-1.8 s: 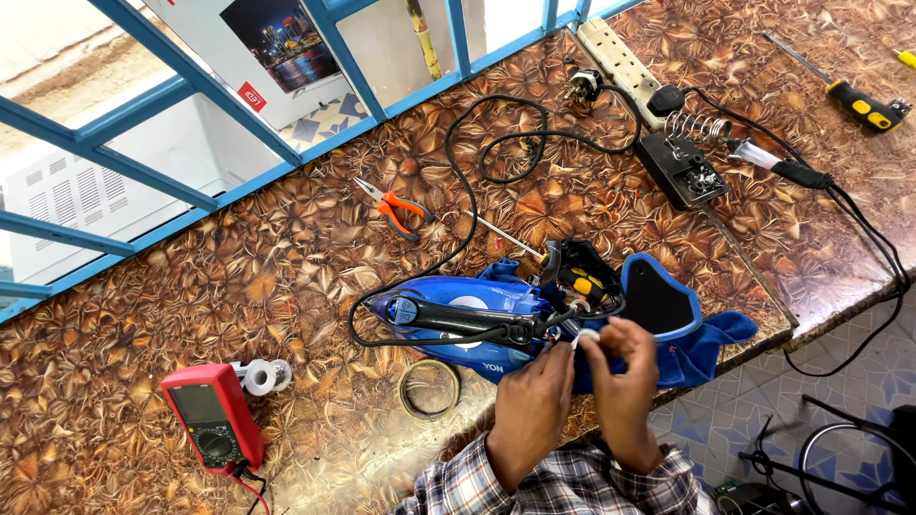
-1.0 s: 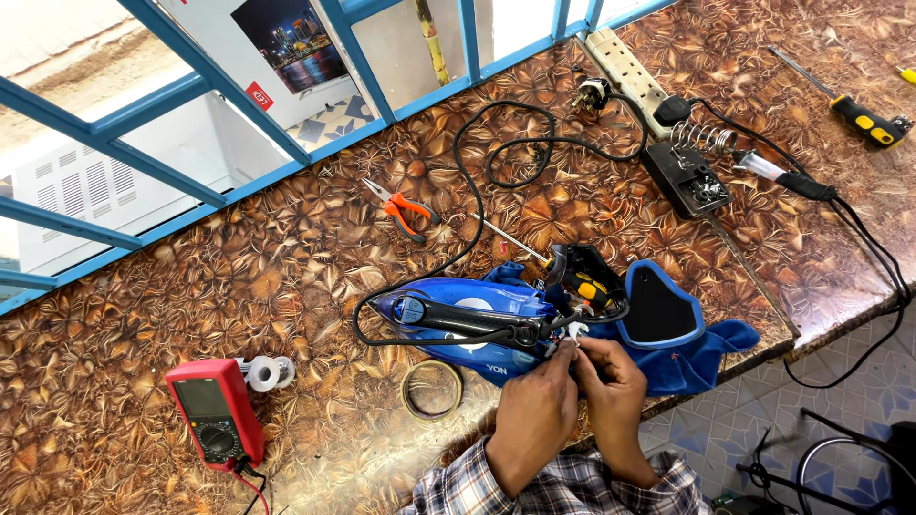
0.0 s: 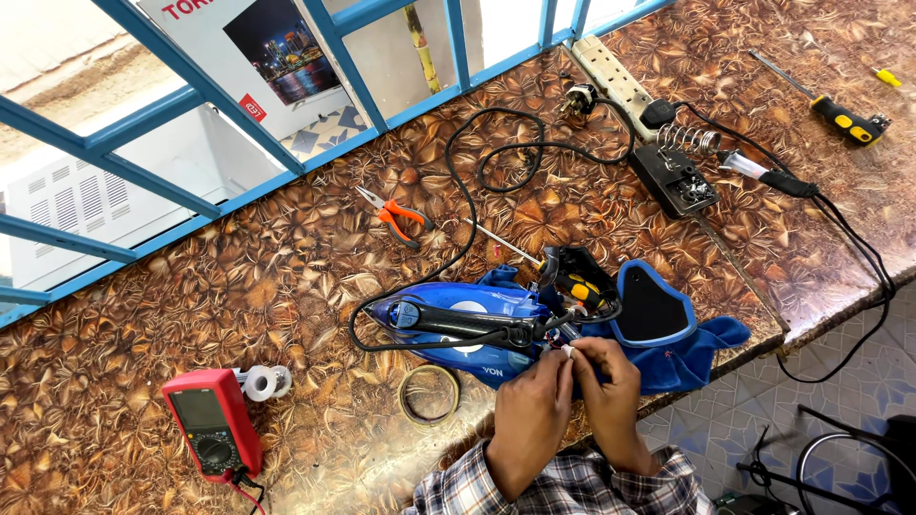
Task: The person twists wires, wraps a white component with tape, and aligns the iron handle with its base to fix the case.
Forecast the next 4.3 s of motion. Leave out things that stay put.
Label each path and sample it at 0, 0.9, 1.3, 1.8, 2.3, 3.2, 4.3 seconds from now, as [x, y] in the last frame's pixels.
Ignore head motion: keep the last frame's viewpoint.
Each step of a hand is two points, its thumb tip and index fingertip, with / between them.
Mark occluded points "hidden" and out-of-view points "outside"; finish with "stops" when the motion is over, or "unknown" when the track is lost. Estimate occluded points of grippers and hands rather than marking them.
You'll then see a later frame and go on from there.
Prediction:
left hand: [570, 367]/[568, 362] [559, 374]/[566, 344] [564, 362]/[563, 362] [568, 362]/[563, 357] [564, 366]/[568, 359] [564, 363]/[564, 348] [566, 358]/[556, 350]
right hand: [574, 354]/[574, 346] [578, 358]/[571, 346] [583, 347]/[572, 340] [575, 356]/[569, 350] [573, 350]/[567, 344] [573, 343]/[577, 366] [570, 355]/[565, 359]

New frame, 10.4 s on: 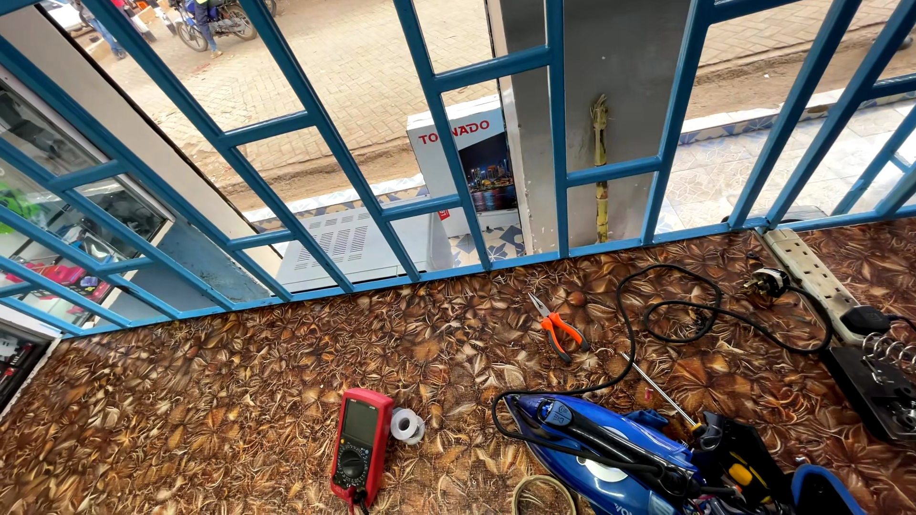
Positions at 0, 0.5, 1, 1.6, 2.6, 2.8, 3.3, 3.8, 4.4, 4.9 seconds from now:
blue steam iron: [608, 458] [608, 458] [608, 458] [608, 458] [608, 458] [608, 458] [608, 458] [608, 458] [626, 454] [611, 437]
black plastic iron housing: [739, 461] [739, 461] [739, 461] [739, 461] [739, 461] [739, 461] [739, 461] [739, 461] [739, 461] [701, 455]
white taped wire connector: hidden hidden hidden [743, 513] [749, 489] [751, 492] [743, 494] [747, 492] [745, 501] [700, 458]

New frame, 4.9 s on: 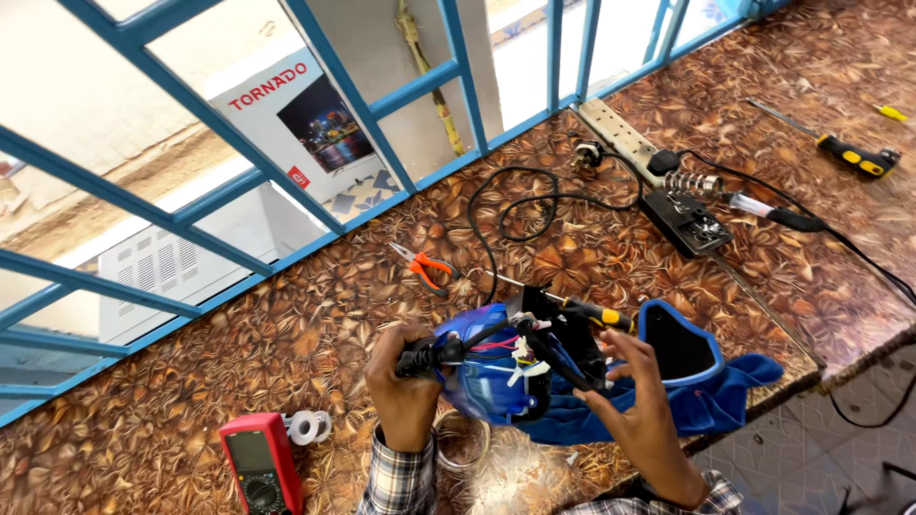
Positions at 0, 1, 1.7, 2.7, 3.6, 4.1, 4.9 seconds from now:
blue steam iron: [479, 368] [553, 432] [529, 406] [538, 413] [549, 403] [543, 405] [574, 431]
black plastic iron housing: [565, 340] [690, 406] [645, 384] [668, 333] [665, 356] [623, 327] [591, 351]
white taped wire connector: [535, 369] [590, 459] [568, 424] [585, 435] [588, 416] [591, 424] [633, 451]
left hand: [448, 353]/[433, 352] [518, 390]/[498, 376] [492, 378]/[484, 363] [510, 377]/[495, 358] [510, 362]/[495, 355] [509, 366]/[494, 358] [537, 382]/[526, 352]
right hand: [582, 391]/[610, 332] [676, 396]/[730, 344] [657, 363]/[683, 318] [614, 348]/[580, 275] [662, 315]/[708, 244] [636, 299]/[702, 297] [601, 321]/[550, 283]

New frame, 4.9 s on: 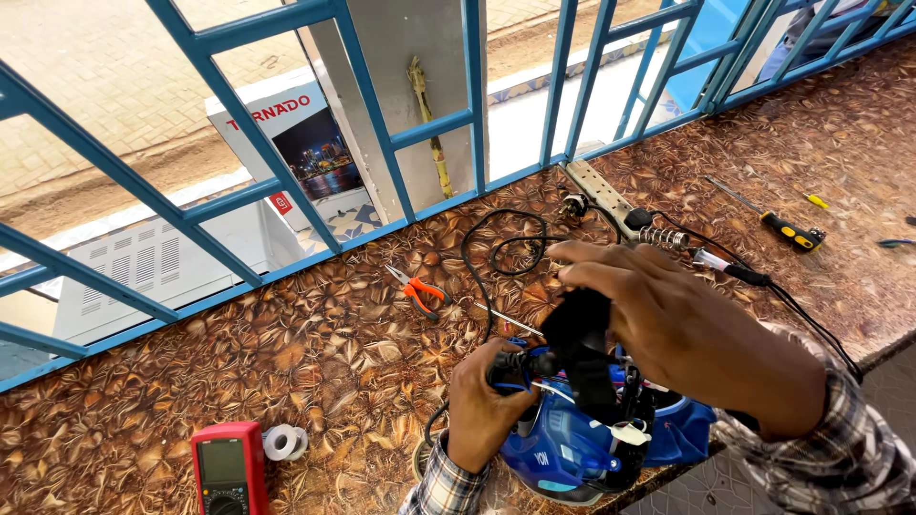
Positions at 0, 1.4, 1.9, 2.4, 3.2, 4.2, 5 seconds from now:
blue steam iron: [565, 436] [557, 434] [555, 431] [543, 416] [539, 415] [534, 412] [529, 411]
black plastic iron housing: [590, 355] [546, 378] [546, 376] [546, 354] [531, 335] [593, 278] [564, 336]
white taped wire connector: [630, 433] [637, 438] [635, 435] [607, 427] [582, 410] [572, 409] [556, 416]
left hand: [534, 388]/[525, 360] [539, 373]/[519, 373] [539, 368]/[526, 361] [532, 367]/[523, 350] [511, 360]/[505, 359] [502, 359]/[488, 363] [506, 354]/[482, 335]
right hand: [605, 320]/[572, 278] [586, 324]/[522, 327] [587, 323]/[526, 325] [574, 328]/[533, 303] [609, 360]/[595, 334] [662, 300]/[637, 275] [647, 326]/[593, 306]

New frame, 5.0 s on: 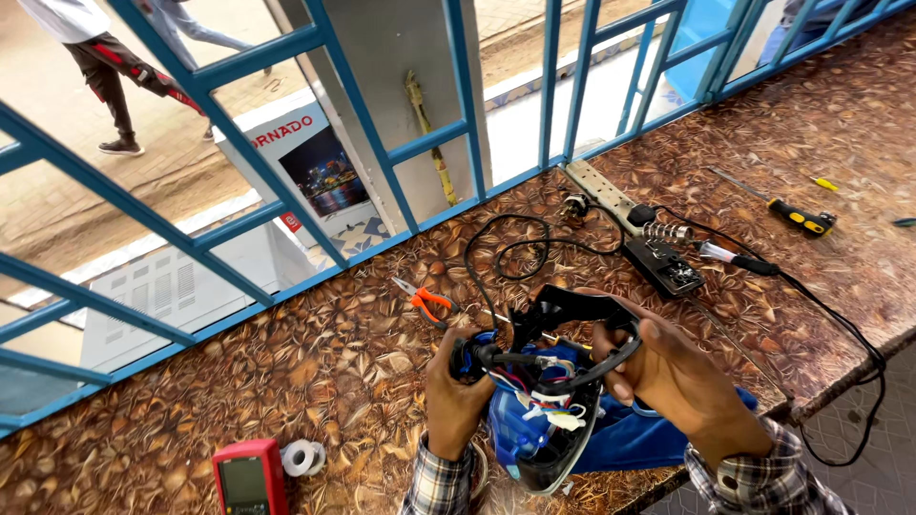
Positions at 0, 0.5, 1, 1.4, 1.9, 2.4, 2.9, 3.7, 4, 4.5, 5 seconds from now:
black plastic iron housing: [565, 340] [571, 348] [567, 346] [567, 358] [588, 356] [588, 362] [562, 361] [546, 359] [554, 366] stops
white taped wire connector: [564, 421] [563, 428] [560, 381] [566, 386] [576, 382] [574, 388] [553, 389] [538, 385] [544, 394] stops
left hand: [510, 361]/[485, 344] [507, 342]/[478, 313] [494, 337]/[477, 310] [490, 340]/[477, 312] [496, 363]/[474, 314] [498, 394]/[477, 342] [491, 383]/[461, 344] [478, 372]/[442, 342] [481, 387]/[448, 380] [481, 393]/[453, 367] [482, 390]/[463, 361]
right hand: [647, 327]/[594, 308] [646, 360]/[593, 303] [653, 359]/[590, 298] [662, 359]/[568, 329] [680, 349]/[577, 344] [683, 351]/[577, 342] [653, 356]/[564, 340] [631, 353]/[576, 310] [642, 351]/[578, 318] [647, 346]/[550, 344] [649, 347]/[554, 346]

